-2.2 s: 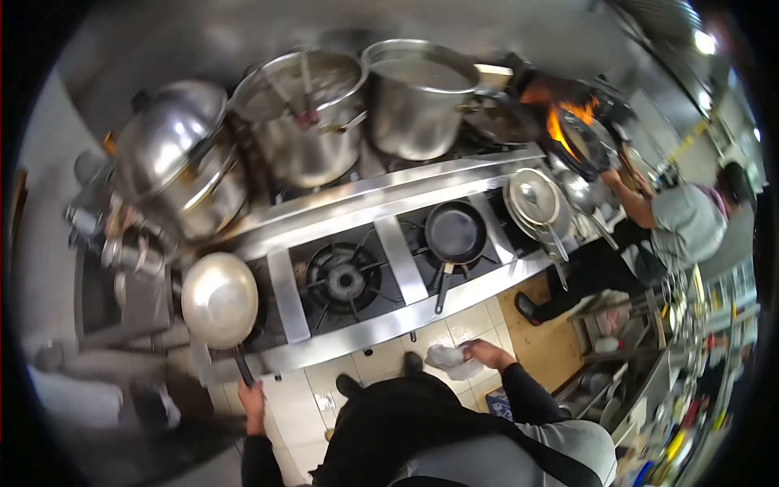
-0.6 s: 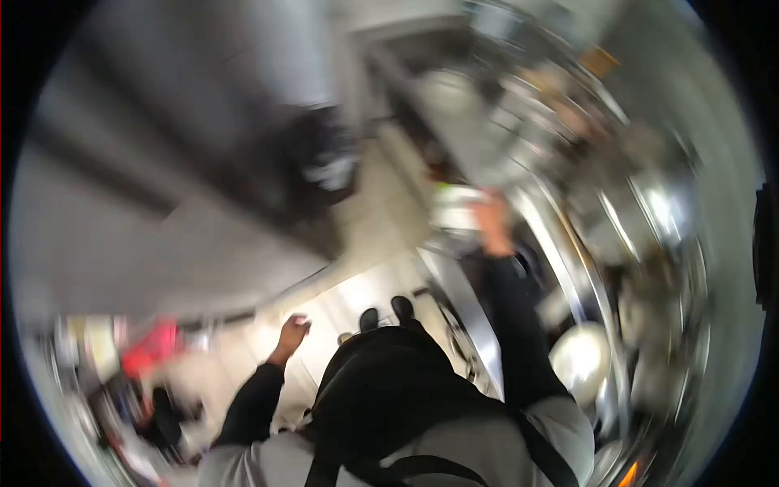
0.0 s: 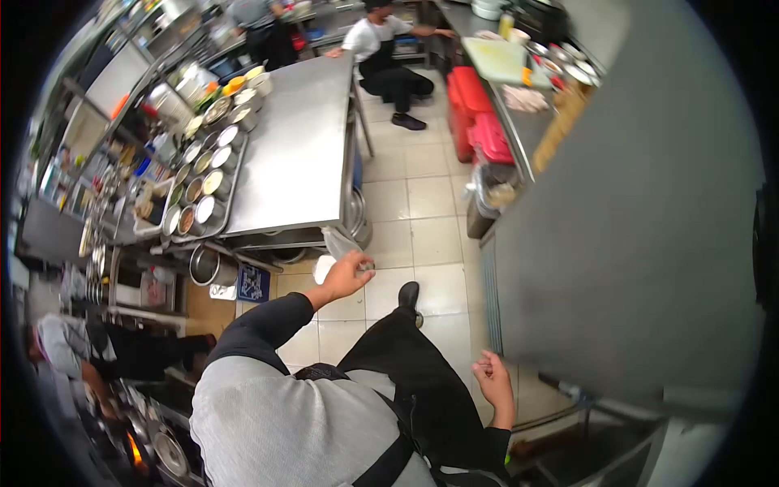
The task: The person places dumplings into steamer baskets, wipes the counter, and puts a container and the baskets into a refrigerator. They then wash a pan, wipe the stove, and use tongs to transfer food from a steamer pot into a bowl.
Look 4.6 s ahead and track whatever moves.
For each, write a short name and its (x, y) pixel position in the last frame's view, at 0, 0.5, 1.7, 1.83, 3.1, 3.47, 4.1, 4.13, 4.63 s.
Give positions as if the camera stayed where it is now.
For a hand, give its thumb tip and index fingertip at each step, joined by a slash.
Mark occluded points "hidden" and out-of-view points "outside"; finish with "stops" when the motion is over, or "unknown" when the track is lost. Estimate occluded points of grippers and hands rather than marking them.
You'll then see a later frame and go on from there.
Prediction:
pink cloth: (525, 99) (525, 99) (300, 104) (277, 111) (309, 92) (302, 95) (281, 83) stops
left hand: (370, 276)/(369, 266) (316, 186)/(299, 191) (312, 193)/(287, 205) (323, 206)/(302, 221) (331, 92)/(310, 94) (319, 87)/(300, 90) (290, 76)/(278, 73) (288, 77)/(276, 74) (281, 80)/(268, 77)
right hand: (476, 369)/(485, 354) (471, 217)/(474, 215) (301, 103)/(292, 97) (274, 121)/(268, 117) (318, 76)/(314, 82) (281, 47)/(279, 55) (257, 67)/(255, 71) (256, 66)/(255, 71) (271, 60)/(271, 64)

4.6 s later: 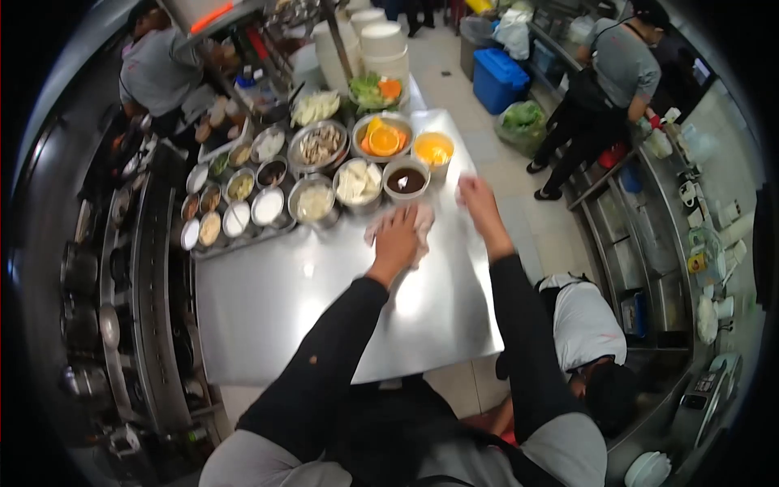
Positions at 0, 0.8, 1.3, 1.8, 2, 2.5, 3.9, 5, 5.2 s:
pink cloth: (402, 230) (376, 272) (367, 272) (359, 273) stops
steel mixing bowl: hidden hidden hidden (386, 441) (259, 441) (195, 385) (124, 367) stops
metal tongs: hidden hidden hidden hidden hidden hidden hidden (211, 289) (178, 321)
left hand: (416, 237)/(413, 208) (377, 292)/(368, 263) (369, 287)/(353, 258) (278, 419)/(263, 402) (248, 420)/(254, 409) (191, 417)/(193, 405) (141, 376)/(146, 376) (163, 393)/(168, 395) (165, 406)/(168, 407)
right hand: (463, 189)/(460, 191) (436, 326)/(438, 326) (444, 338)/(448, 332) (473, 409)/(476, 387) (310, 428)/(310, 401) (182, 401)/(184, 394) (188, 288)/(190, 290) (201, 273)/(204, 266) (174, 310)/(177, 308)

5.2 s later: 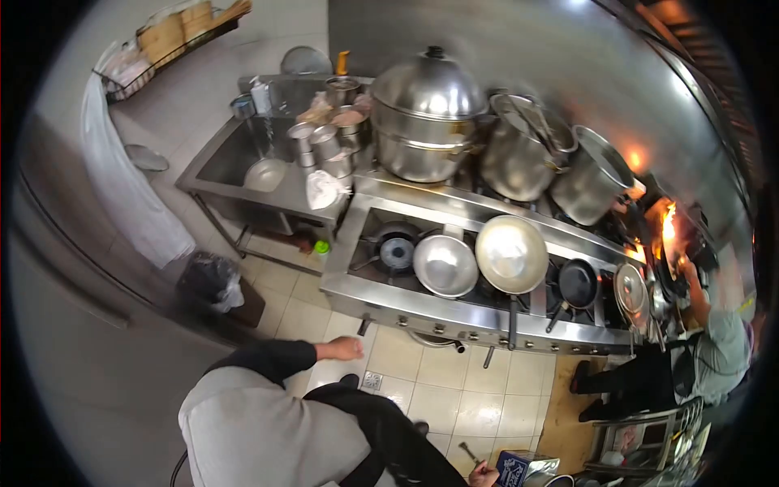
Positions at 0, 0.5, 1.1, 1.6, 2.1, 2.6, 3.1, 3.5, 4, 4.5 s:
metal tongs: (471, 455) (584, 372) (521, 243) (442, 94) (452, 106) (429, 92) (427, 87) (416, 99) (443, 101) (466, 82)
domed steel steamer lid: (430, 86) (430, 86) (437, 97) (421, 54) (414, 53) (405, 48) (403, 40) (412, 59) (407, 58) (395, 47)
orange-brown food piece: hidden hidden hidden hidden hidden hidden hidden hidden (423, 95) (409, 62)
left hand: (363, 358)/(361, 351) (383, 117)/(387, 118) (442, 52)/(445, 48) (382, 12)/(386, 11) (372, 12)/(376, 11) stops
right hand: (485, 468)/(485, 467) (573, 392)/(562, 372) (489, 270)/(487, 277) (450, 96)/(465, 96) (459, 103)/(464, 103) (445, 90)/(451, 91) (440, 93)/(447, 94) (424, 100)/(437, 106) (450, 100)/(470, 95) (474, 74)/(492, 78)

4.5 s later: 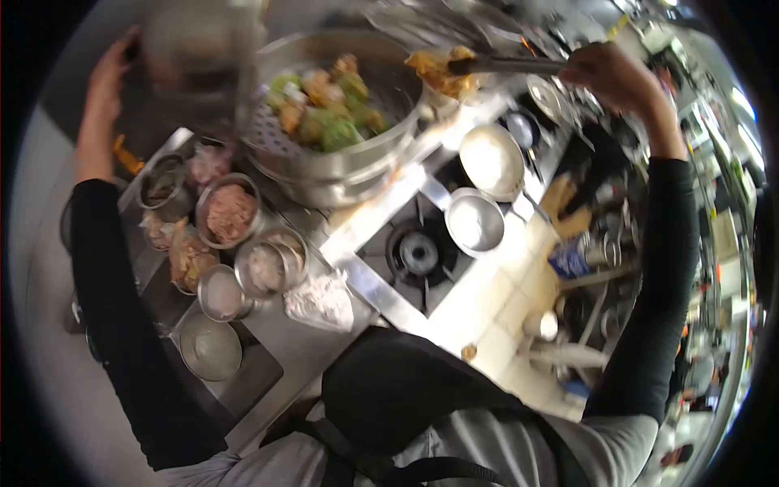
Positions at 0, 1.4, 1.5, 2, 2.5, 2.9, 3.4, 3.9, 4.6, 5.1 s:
metal tongs: (509, 66) (453, 50) (495, 55) (510, 215) (378, 83) (398, 57) (536, 193) (380, 57) (519, 34) (536, 217)
domed steel steamer lid: (201, 55) (237, 58) (227, 71) (202, 54) (242, 59) (241, 57) (208, 60) (237, 44) (217, 11) (215, 29)
orange-brown food piece: (441, 72) (463, 223) (463, 223) (463, 223) (463, 223) (463, 223) (463, 223) hidden hidden hidden
green cabbage roll: hidden (397, 60) (436, 53) (474, 219) (466, 232) stops
orange-brown food piece: hidden hidden hidden hidden hidden (346, 59) (497, 202) (477, 226) hidden hidden
orange-brown food piece: (347, 66) (347, 66) (347, 66) (347, 66) (347, 66) (347, 66) (347, 66) (347, 66) (440, 6) (509, 197)
left hand: (125, 37)/(133, 33) (139, 25)/(146, 19) (135, 28)/(143, 21) (137, 21)/(142, 14) (148, 12)/(156, 11) (146, 21)/(153, 15) (155, 11)/(157, 10) (147, 16)/(153, 15) (134, 36)/(141, 26) (141, 15)/(148, 10)
right hand: (561, 74)/(574, 71) (493, 58)/(499, 55) (545, 64)/(548, 67) (545, 209)/(558, 206) (401, 86)/(432, 80) (431, 70)/(454, 71) (563, 203)/(581, 206) (402, 64)/(417, 55) (545, 68)/(569, 80) (555, 238)/(568, 244)

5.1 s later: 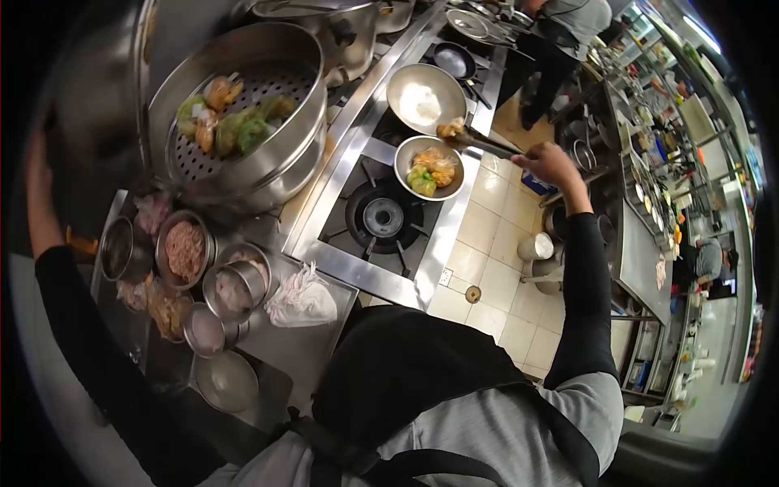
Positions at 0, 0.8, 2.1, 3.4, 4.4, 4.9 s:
metal tongs: (484, 144) (219, 88) (214, 115) (287, 74) (508, 55) (462, 139)
domed steel steamer lid: (107, 91) (125, 90) (131, 96) (129, 124) (100, 121) (104, 116)
green cabbage roll: (251, 135) (251, 135) (251, 135) (251, 135) (439, 84) (409, 165)
right hand: (512, 160)/(529, 162) (231, 91)/(249, 71) (234, 105)/(263, 77) (324, 63)/(336, 23) (569, 79)/(586, 86) (488, 154)/(503, 149)

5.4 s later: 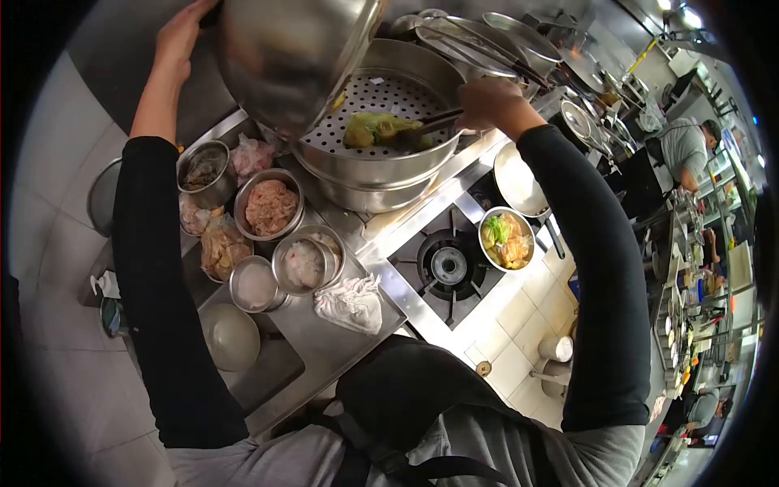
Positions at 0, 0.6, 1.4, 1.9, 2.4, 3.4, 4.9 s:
metal tongs: (432, 123) (579, 167) (445, 120) (381, 109) (563, 226) (360, 85) (425, 95)
domed steel steamer lid: (298, 58) (254, 34) (294, 65) (287, 62) (247, 41) (276, 56) (303, 63)
green cabbage roll: (404, 131) (532, 151) (520, 240) (520, 240) (520, 240) hidden hidden
green cabbage roll: (364, 129) (364, 129) (364, 129) (353, 115) (526, 197) hidden hidden
left hand: outside (176, 22)/(181, 17) outside (199, 6)/(203, 4) (178, 18)/(181, 16) (191, 18)/(194, 17) (202, 6)/(206, 5)
right hand: (461, 126)/(477, 108) (617, 200)/(625, 204) (482, 141)/(509, 135) (410, 120)/(432, 108) (581, 253)/(593, 252) (378, 93)/(393, 86) (460, 103)/(469, 88)

